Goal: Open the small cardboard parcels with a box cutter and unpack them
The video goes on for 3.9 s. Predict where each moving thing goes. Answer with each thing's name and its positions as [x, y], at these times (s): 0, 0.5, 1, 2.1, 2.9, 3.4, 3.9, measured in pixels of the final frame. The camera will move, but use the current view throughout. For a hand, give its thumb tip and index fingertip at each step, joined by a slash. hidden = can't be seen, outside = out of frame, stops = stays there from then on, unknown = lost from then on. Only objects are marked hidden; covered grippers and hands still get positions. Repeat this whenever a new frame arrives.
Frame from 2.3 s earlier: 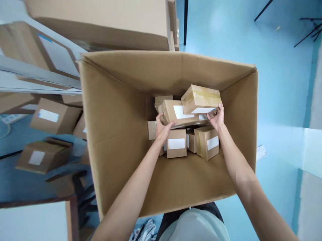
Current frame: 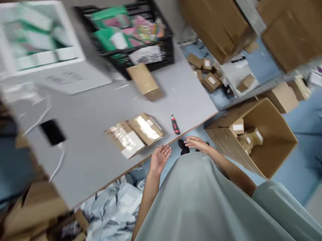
taller cardboard parcel with yellow tape: [243, 150] [243, 150] [243, 150] [240, 148] [249, 119] [163, 116] [147, 122]
left hand: [162, 146]/[162, 146] [220, 129]/[218, 129] [250, 138]/[246, 137] unknown
right hand: [185, 139]/[185, 139] [252, 158]/[248, 157] [251, 148]/[249, 146] [249, 152]/[246, 152] [260, 123]/[256, 121] [179, 117]/[176, 114] [167, 125]/[166, 126]

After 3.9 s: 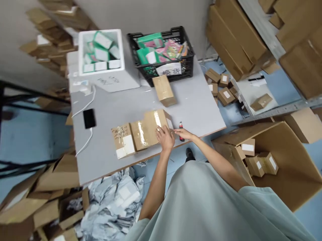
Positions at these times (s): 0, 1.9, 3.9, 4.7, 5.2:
cardboard parcel with handwriting and white label: [123, 141] hidden [123, 142] [86, 144] [88, 120]
small cardboard parcel with shiny tape: [140, 135] [140, 135] [140, 135] [105, 138] [106, 115]
taller cardboard parcel with yellow tape: [157, 125] hidden [163, 129] [129, 130] [127, 107]
cardboard parcel with yellow tape strip: [248, 147] [253, 154] [176, 127] [133, 126] [140, 101]
right hand: [173, 132]/[172, 132] [248, 158]/[243, 158] [187, 127]/[196, 123] [146, 129]/[156, 122] [150, 103]/[160, 98]

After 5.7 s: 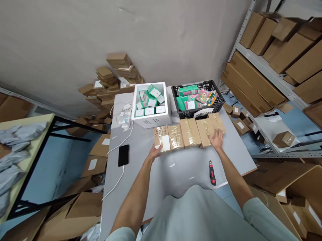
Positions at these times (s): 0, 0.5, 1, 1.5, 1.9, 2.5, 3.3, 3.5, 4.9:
oblong cardboard parcel with clear tape: [217, 123] [220, 121] [224, 126] [221, 166] [170, 181] [173, 178] [176, 181] [177, 181] [179, 184]
left hand: [165, 143]/[159, 143] [167, 152]/[161, 152] [177, 165]/[174, 162] [168, 176]/[169, 170] [160, 186]/[157, 178] [167, 192]/[162, 179] [170, 196]/[167, 192] [173, 197]/[168, 191] [167, 187]/[166, 185]
right hand: [209, 134]/[216, 130] [219, 128]/[221, 126] [221, 134]/[227, 130] [226, 185]/[234, 176] [186, 188]/[180, 178] [182, 187]/[186, 166] [187, 193]/[188, 181] [187, 192]/[188, 182] [192, 176]/[195, 181]

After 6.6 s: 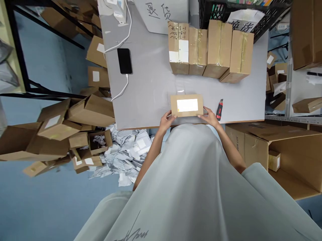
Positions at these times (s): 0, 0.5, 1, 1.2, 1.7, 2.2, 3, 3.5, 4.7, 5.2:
oblong cardboard parcel with clear tape: [187, 105] [189, 105] [188, 107] [188, 105] [189, 104] [189, 104] [189, 107] [185, 102] [177, 97] [180, 105]
left hand: [177, 116]/[174, 110] [176, 115]/[173, 107] [182, 120]/[176, 108] [178, 114]/[175, 108] [177, 109]/[175, 106] [178, 115]/[175, 110] [169, 111]/[175, 111] [176, 111]/[175, 104] [153, 97]/[153, 94] [158, 91]/[157, 89]
right hand: [197, 115]/[201, 106] [200, 112]/[202, 104] [199, 120]/[201, 107] [200, 113]/[201, 110] [202, 108]/[203, 104] [204, 111]/[203, 109] [200, 116]/[200, 110] unknown

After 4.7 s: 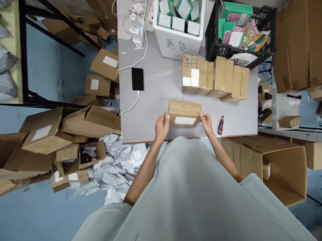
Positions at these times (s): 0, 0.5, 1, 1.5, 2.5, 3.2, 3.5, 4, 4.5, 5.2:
cardboard parcel with handwriting and white label: [190, 74] [190, 74] [189, 72] [202, 77] stops
small cardboard parcel with shiny tape: [205, 77] [205, 77] [205, 76] [218, 79] stops
taller cardboard parcel with yellow tape: [222, 76] [222, 76] [222, 77] [236, 77] stops
cardboard parcel with yellow tape strip: [239, 84] [239, 84] [239, 82] [251, 81] stops
oblong cardboard parcel with clear tape: [185, 113] [186, 120] [180, 119] [180, 119] [183, 118] [189, 117] stops
red and black box cutter: [221, 125] [221, 125] [221, 125] [221, 125] [220, 120] [184, 120] [182, 119] [180, 119] [178, 119] [224, 117]
left hand: [168, 116]/[167, 112] [171, 109]/[169, 106] [184, 82]/[183, 80] [197, 89]/[195, 86] [178, 120]/[168, 112] [179, 121]/[171, 112] stops
right hand: [201, 114]/[201, 116] [207, 118]/[208, 119] [234, 94]/[241, 95] [245, 93]/[252, 92] [217, 124]/[220, 121] [185, 122]/[184, 119] [184, 121]/[183, 119] [183, 121]/[182, 119] [184, 119]/[183, 120] [226, 119]/[227, 119]

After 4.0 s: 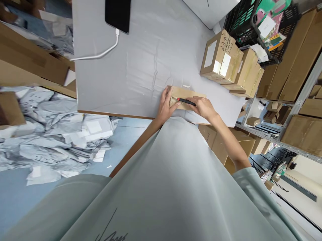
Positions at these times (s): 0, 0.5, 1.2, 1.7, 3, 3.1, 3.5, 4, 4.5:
oblong cardboard parcel with clear tape: [187, 98] [186, 98] [184, 99] [182, 102] [192, 100] [191, 101] [188, 103] [193, 103] [195, 103]
red and black box cutter: [187, 101] [184, 100] [223, 111] [208, 112] [218, 111] [219, 111] [203, 117] [194, 116] [194, 115]
left hand: [180, 104]/[172, 87] [180, 103]/[172, 87] [179, 101]/[170, 87] [187, 105]/[187, 89] [199, 106]/[195, 91] [198, 106]/[194, 91] [190, 101]/[187, 94] stops
right hand: [188, 104]/[185, 101] [188, 102]/[185, 102] [224, 113]/[223, 113] [207, 115]/[204, 115] unknown

